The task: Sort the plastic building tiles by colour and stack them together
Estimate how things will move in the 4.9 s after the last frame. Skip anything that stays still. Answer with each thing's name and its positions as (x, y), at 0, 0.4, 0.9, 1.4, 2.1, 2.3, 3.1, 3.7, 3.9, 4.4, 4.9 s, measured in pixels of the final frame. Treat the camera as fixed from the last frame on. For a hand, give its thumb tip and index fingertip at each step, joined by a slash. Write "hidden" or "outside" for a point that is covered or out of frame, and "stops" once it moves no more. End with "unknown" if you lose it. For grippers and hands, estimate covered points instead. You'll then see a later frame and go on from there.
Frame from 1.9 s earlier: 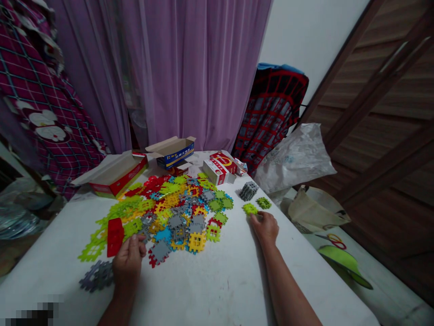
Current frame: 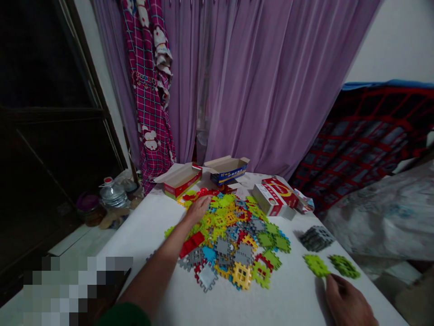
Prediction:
long red plastic piece: (192, 244) (192, 244) (192, 244) (193, 242) (216, 274) (216, 274) (207, 256) (204, 251) (205, 252) stops
pile of mixed-colour plastic tiles: (232, 234) (229, 228) (224, 233) (223, 234) (236, 244) (231, 240) (229, 231) stops
lime green square tile: hidden hidden hidden hidden hidden hidden hidden hidden (276, 259) (275, 263) (289, 267)
left hand: (206, 198)/(208, 197) (208, 199)/(205, 198) (223, 218)/(222, 220) (211, 228)/(205, 212) (199, 273)/(193, 236) (192, 276)/(185, 238) (208, 262)/(207, 243) (204, 256)/(203, 240) stops
right hand: (330, 275)/(329, 277) (272, 233)/(270, 228) (220, 211)/(218, 209) (251, 229)/(243, 223) (253, 311)/(264, 267) (227, 309)/(236, 258) (235, 236)/(233, 227) (278, 253)/(273, 256) (287, 267)/(280, 268) (279, 279)/(283, 270) (294, 281)/(297, 279)

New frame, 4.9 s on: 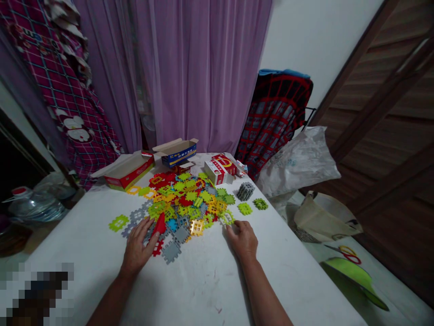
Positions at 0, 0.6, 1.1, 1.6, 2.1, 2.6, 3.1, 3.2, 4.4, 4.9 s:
lime green square tile: (227, 217) (246, 207) stops
right hand: (229, 225)/(233, 223) (248, 213)/(252, 212) (247, 213)/(251, 212) (247, 214)/(252, 212) (246, 213)/(252, 212) (247, 214)/(252, 214) (249, 215)/(253, 214) (249, 216)/(251, 215) (204, 194)/(203, 193) (199, 217)/(203, 218)

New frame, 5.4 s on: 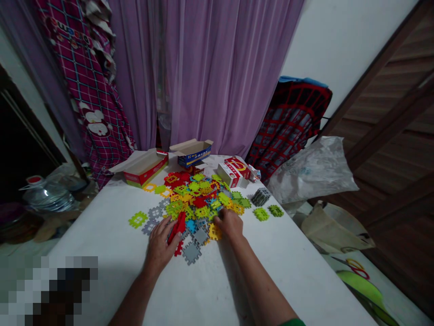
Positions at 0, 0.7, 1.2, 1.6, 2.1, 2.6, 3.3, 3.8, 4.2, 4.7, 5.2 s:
right hand: (216, 217)/(219, 216) (219, 212)/(219, 210) (213, 222)/(216, 215) (220, 219)/(219, 211) (237, 228)/(230, 220) (224, 230)/(224, 217) (229, 221)/(231, 212) (220, 228)/(226, 217) (223, 226)/(227, 217) (237, 220)/(236, 216) (225, 221)/(232, 222)

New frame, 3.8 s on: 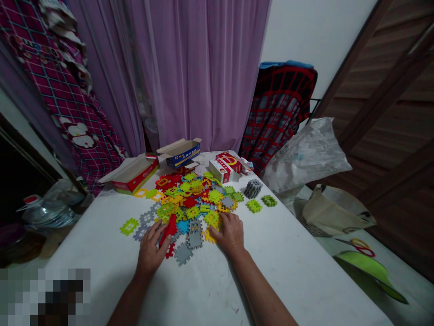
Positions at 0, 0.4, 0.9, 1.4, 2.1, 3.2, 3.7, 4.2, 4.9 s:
long red plastic piece: (170, 227) (169, 228) (169, 227) (170, 229) (170, 228) (168, 228) (167, 228) (183, 223) (160, 235)
lime green square tile: (212, 219) (213, 218) (218, 213) (218, 214) (255, 206) stops
left hand: (168, 235)/(168, 225) (168, 235)/(168, 226) (168, 235)/(168, 226) (169, 235)/(168, 225) (168, 236)/(168, 226) (167, 235)/(167, 225) (168, 235)/(166, 225) (183, 229)/(185, 221) (184, 224)/(187, 218)
right hand: (212, 226)/(218, 214) (215, 223)/(219, 214) (229, 216)/(228, 212) (218, 219)/(225, 218) (256, 212)/(262, 213) (257, 209)/(263, 208) (253, 216)/(252, 216) (237, 218)/(236, 219) (237, 219)/(235, 219)

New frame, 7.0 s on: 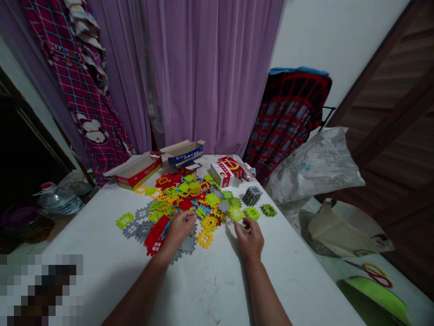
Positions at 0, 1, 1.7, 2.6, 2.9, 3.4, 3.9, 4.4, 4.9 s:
long red plastic piece: (157, 231) (157, 231) (157, 231) (145, 225) (132, 231) stops
lime green square tile: (235, 215) (252, 212) stops
lime green square tile: hidden hidden hidden hidden hidden hidden (164, 212) (190, 221) (194, 222)
left hand: (198, 216)/(197, 216) (174, 233)/(176, 227) (174, 232)/(177, 227) (140, 229)/(145, 218) (158, 223)/(162, 219) (158, 222)/(161, 216) (162, 217)/(164, 213) (185, 221)/(186, 222) (178, 223)/(181, 226)
right hand: (237, 222)/(242, 220) (254, 217)/(260, 217) (254, 218)/(259, 218) (261, 221)/(263, 221) (262, 221)/(263, 221) (262, 222)/(262, 221) (264, 222)/(264, 220) (239, 225)/(238, 223) (209, 233)/(210, 230)

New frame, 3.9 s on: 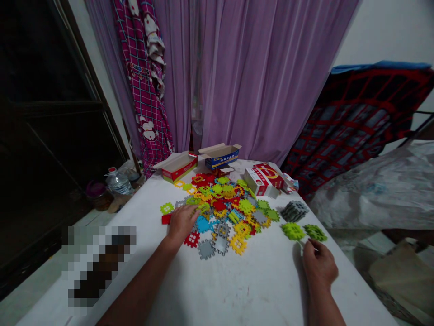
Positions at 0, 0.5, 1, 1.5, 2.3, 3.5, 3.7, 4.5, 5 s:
lime green square tile: (201, 207) (224, 221) (228, 223) (228, 223) (254, 224) (293, 227) stops
left hand: (198, 211)/(199, 208) (218, 220)/(218, 221) (213, 221)/(214, 224) (204, 220)/(202, 230) (205, 221)/(203, 230) (205, 221)/(203, 229) (205, 222)/(203, 228) (214, 226)/(213, 231) (247, 243)/(251, 226)
right hand: (308, 243)/(306, 240) (276, 238)/(274, 235) (242, 238)/(242, 235) (229, 232)/(235, 230) (257, 234)/(262, 234) (298, 235)/(304, 235) (299, 235)/(305, 235) (272, 237)/(269, 238) (271, 237)/(268, 239)

